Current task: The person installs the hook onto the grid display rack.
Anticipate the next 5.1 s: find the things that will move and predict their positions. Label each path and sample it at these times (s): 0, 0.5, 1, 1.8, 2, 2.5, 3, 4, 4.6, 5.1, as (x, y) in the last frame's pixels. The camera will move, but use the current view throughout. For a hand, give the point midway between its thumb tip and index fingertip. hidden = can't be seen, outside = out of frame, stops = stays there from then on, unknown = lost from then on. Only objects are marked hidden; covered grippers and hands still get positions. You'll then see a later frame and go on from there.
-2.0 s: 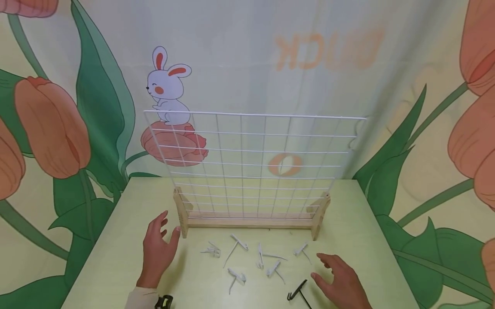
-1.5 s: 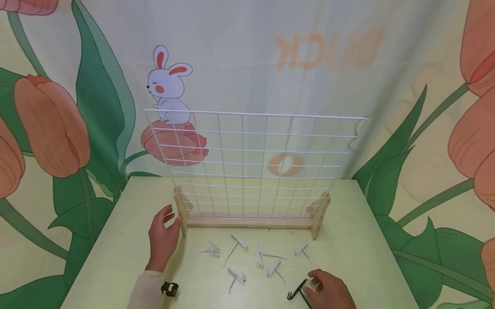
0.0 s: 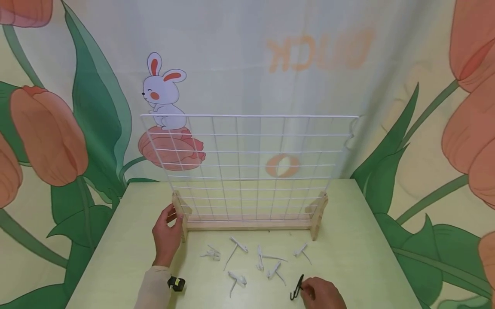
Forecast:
black metal hook: (299, 288) (300, 278) (301, 271) (309, 238) (312, 230) (317, 211) (321, 191) stops
right hand: (296, 281) (298, 271) (300, 264) (308, 235) (311, 228) (317, 213) (320, 193) (317, 189) (319, 199) (312, 223)

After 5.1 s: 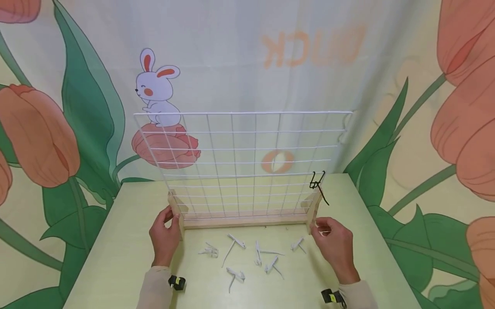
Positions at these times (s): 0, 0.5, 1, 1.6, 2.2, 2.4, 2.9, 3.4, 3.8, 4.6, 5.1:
short white hook: (299, 245) (299, 245) (299, 245) (298, 245) (298, 244) (297, 244) (298, 243) (298, 239) (294, 227) (292, 193) (288, 177)
right hand: (308, 218) (298, 232) (297, 239) (295, 241) (297, 239) (297, 237) (297, 235) (294, 229) (292, 221) (288, 194) (286, 178)

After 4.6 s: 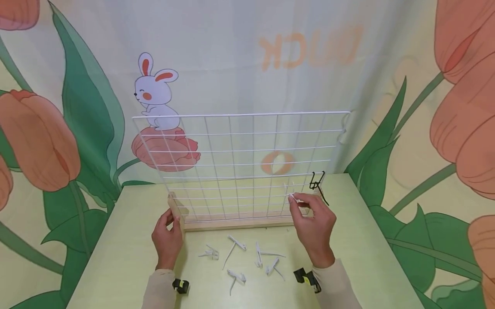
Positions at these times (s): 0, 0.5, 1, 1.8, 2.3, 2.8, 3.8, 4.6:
short white hook: (292, 194) (287, 178) (284, 179) (282, 186) stops
right hand: (288, 195) (285, 179) (281, 178) (279, 187) (282, 195) (280, 218) (274, 251) (273, 260)

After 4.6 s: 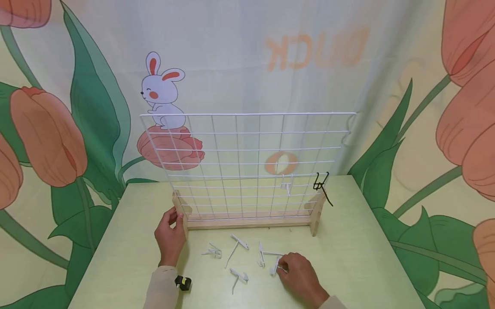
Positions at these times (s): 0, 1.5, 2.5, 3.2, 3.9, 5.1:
short white hook: (276, 266) (275, 264) (273, 247) (269, 223) (256, 197) (251, 189)
right hand: (276, 260) (277, 255) (272, 239) (270, 217) (255, 195) (248, 189)

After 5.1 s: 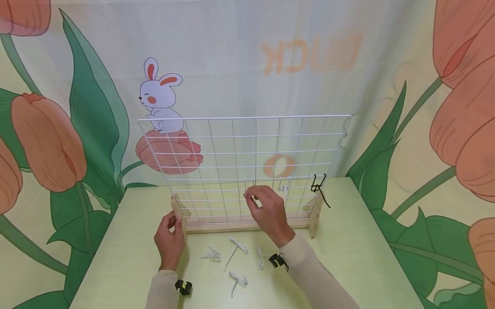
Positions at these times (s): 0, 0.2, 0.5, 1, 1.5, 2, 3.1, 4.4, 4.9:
long white hook: (261, 257) (261, 257) (261, 257) (261, 257) (261, 257) (261, 257) (263, 256) (258, 250) (250, 241)
right hand: (246, 191) (246, 193) (250, 198) (258, 216) (263, 240) (266, 245) (265, 248) (256, 243) (250, 235)

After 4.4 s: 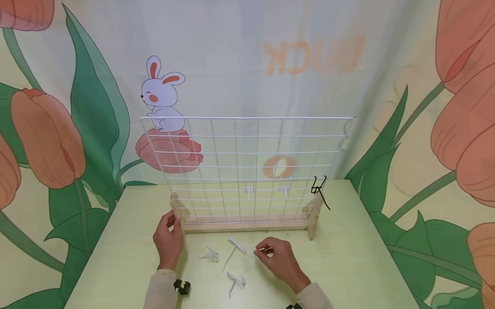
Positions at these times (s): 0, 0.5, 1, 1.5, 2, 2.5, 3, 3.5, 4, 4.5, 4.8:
long white hook: (257, 251) (250, 242) (239, 228) (223, 209) (213, 196) (208, 191) (212, 196) stops
right hand: (255, 243) (250, 235) (241, 224) (225, 208) (214, 195) (211, 190) (212, 196) (217, 206) (233, 222) (239, 241) (239, 256)

